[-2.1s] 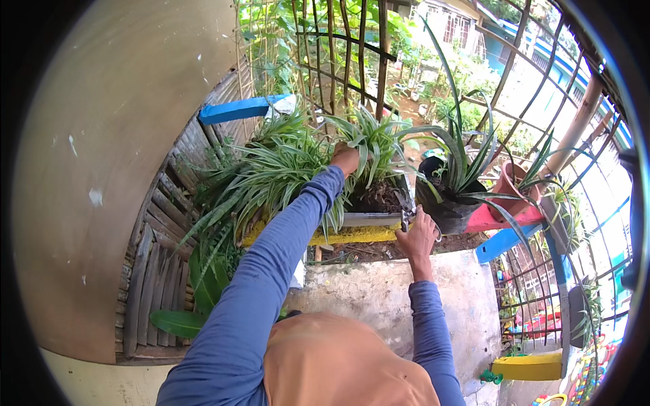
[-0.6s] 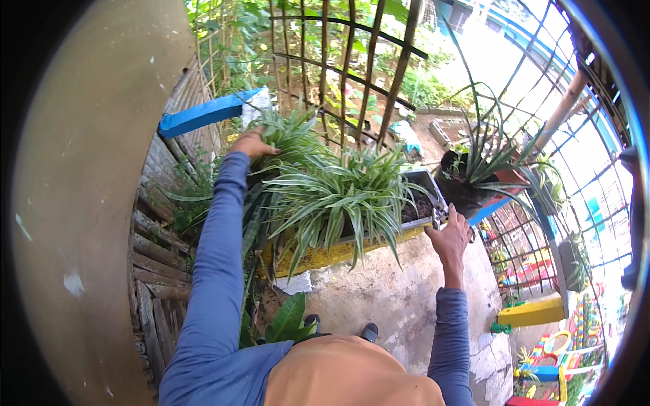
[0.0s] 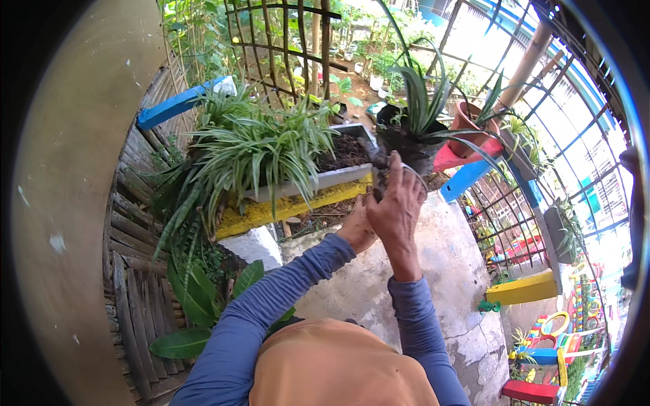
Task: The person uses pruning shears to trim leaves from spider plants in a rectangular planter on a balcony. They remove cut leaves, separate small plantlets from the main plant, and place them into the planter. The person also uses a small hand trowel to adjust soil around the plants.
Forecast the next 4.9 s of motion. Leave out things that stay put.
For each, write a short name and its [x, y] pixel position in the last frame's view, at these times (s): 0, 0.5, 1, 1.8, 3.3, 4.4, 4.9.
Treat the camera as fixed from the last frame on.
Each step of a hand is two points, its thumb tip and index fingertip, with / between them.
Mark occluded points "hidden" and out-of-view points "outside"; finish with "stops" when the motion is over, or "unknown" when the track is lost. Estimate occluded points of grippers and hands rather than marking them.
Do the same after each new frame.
metal pruning shears: [380, 167] [434, 233] [395, 207] [388, 238] [426, 246] [432, 203] [423, 201]
small spider plantlet: hidden hidden hidden hidden hidden [299, 129] [298, 142]
left hand: [384, 228]/[392, 211] [415, 260]/[423, 239] [409, 248]/[423, 237] [378, 245]/[370, 232] [284, 221]/[278, 213] [309, 136]/[326, 128] [300, 138]/[298, 137]
right hand: [375, 190]/[400, 159] [429, 249]/[451, 232] [404, 230]/[415, 201] [380, 253]/[401, 230] [428, 249]/[420, 244] [430, 209]/[425, 208] [424, 210]/[413, 203]

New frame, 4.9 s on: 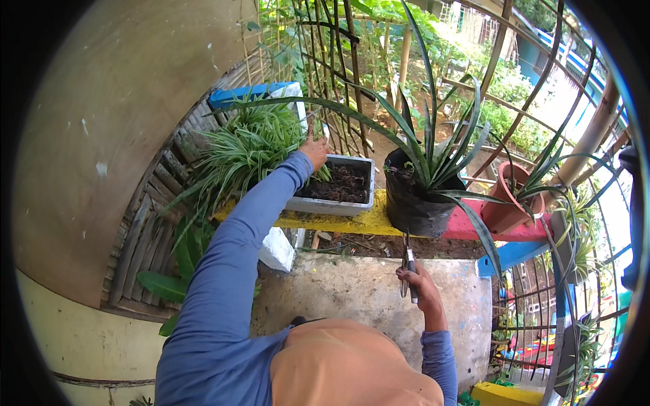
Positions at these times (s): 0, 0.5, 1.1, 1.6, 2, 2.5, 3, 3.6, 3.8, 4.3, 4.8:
metal pruning shears: [408, 264] [406, 259] [396, 253] [390, 249] [384, 245] [395, 258] [411, 281] [443, 326] [440, 318] [386, 289] [301, 298]
small spider plantlet: [315, 162] [319, 163] [322, 144] [316, 151] [312, 152] [340, 153] [373, 215] [462, 232] [458, 233] [458, 240] [458, 240]
left hand: [316, 159]/[318, 157] [321, 161]/[319, 160] [328, 132]/[324, 131] [320, 139]/[316, 138] [315, 141]/[311, 142] [335, 135]/[331, 137] [399, 226]/[395, 224] [460, 225]/[448, 220] [457, 223]/[438, 213] [451, 292]/[459, 303] [309, 253]/[315, 245]
right hand: [400, 274]/[400, 261] [398, 267]/[398, 257] [388, 264]/[388, 255] [381, 264]/[386, 240] [376, 260]/[379, 236] [387, 269]/[388, 262] [402, 290]/[404, 283] [433, 329]/[443, 320] [430, 333]/[450, 318] [379, 307]/[388, 286] [303, 319]/[305, 291]

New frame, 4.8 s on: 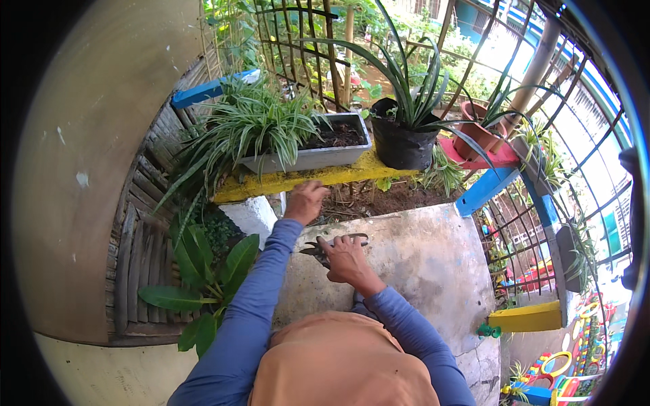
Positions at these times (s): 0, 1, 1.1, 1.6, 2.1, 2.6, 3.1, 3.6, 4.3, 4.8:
metal pruning shears: [325, 249] [349, 232] [309, 213] [194, 213] [199, 261] [405, 211] hidden hidden hidden hidden
left hand: [323, 202]/[326, 194] [150, 322]/[147, 320] [171, 283]/[166, 280] [283, 178]/[277, 171] [245, 198]/[248, 198] [227, 224]/[224, 217] [273, 204]/[261, 194] [261, 224]/[257, 218] [253, 193]/[248, 187] [236, 180]/[234, 173]
right hand: [333, 269]/[326, 242] [347, 255]/[346, 230] [317, 230]/[302, 215] [208, 216]/[183, 210] [214, 262]/[187, 258] [405, 223]/[400, 212] [448, 165]/[452, 164] [433, 157]/[435, 155] [354, 176]/[355, 167] [276, 144]/[285, 143]

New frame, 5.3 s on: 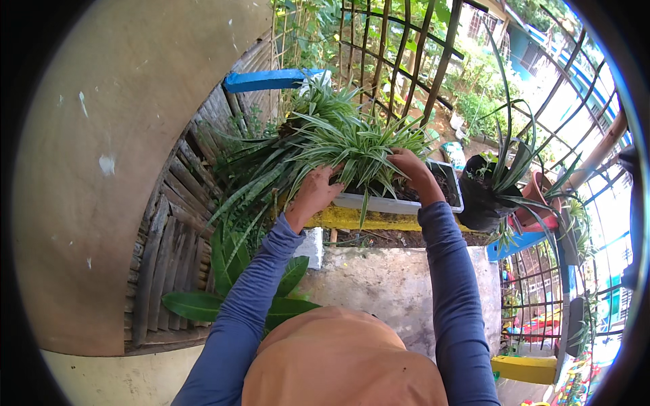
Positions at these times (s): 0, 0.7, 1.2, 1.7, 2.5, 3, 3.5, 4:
medium striped spider plant clump: [394, 147] [400, 158] [400, 158] [409, 160] [397, 164] [397, 164] [398, 155] [401, 155]
left hand: [343, 185]/[342, 167] [302, 161]/[302, 141] [304, 196]/[302, 173] [312, 221]/[313, 199] [284, 228]/[293, 223] [313, 212]/[318, 209] [359, 178]/[356, 176] [361, 183]/[356, 156]
right hand: [384, 157]/[382, 162] [449, 164]/[445, 161] [398, 165]/[395, 161] [419, 174]/[418, 166] [328, 269]/[317, 256] [365, 205]/[365, 198] [387, 183]/[387, 176] [383, 186]/[374, 155]

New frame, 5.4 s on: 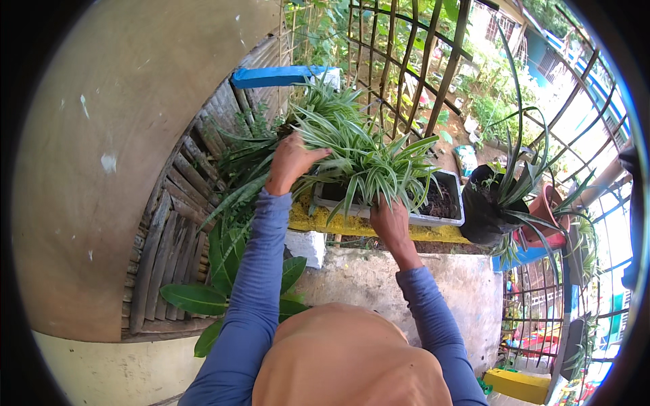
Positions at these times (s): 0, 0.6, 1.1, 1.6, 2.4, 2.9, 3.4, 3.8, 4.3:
medium striped spider plant clump: [394, 171] [404, 167] [410, 161] [412, 161] [400, 168] [418, 180] [409, 173] stops
left hand: [323, 151]/[308, 143] [368, 213]/[369, 208] [361, 184]/[359, 182] [370, 187]/[370, 182] [348, 175]/[350, 151] [343, 169]/[325, 137] [265, 150]/[244, 133] [231, 181]/[227, 171] [319, 201]/[318, 181]
right hand: [374, 208]/[374, 198] [381, 182]/[380, 178] [385, 178]/[389, 183] [384, 170]/[385, 155] [357, 188]/[362, 184] [415, 170]/[431, 147] [436, 153]/[436, 136] [401, 193]/[392, 184] [369, 251]/[372, 218]

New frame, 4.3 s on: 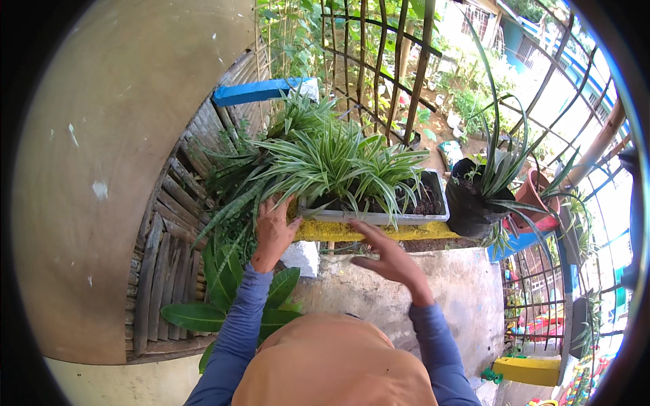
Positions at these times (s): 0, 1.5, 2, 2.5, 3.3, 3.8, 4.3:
left hand: [303, 211]/[300, 192] [384, 156]/[382, 155] [364, 88]/[360, 82] [348, 76]/[341, 76] [346, 50]/[350, 65] [306, 242]/[306, 228] [239, 239]/[260, 228]
right hand: [356, 255]/[356, 223] [378, 216]/[385, 202] [384, 222]/[395, 196] [407, 242]/[414, 223] [392, 251]/[387, 238] [334, 237]/[314, 239] [282, 281]/[290, 261]

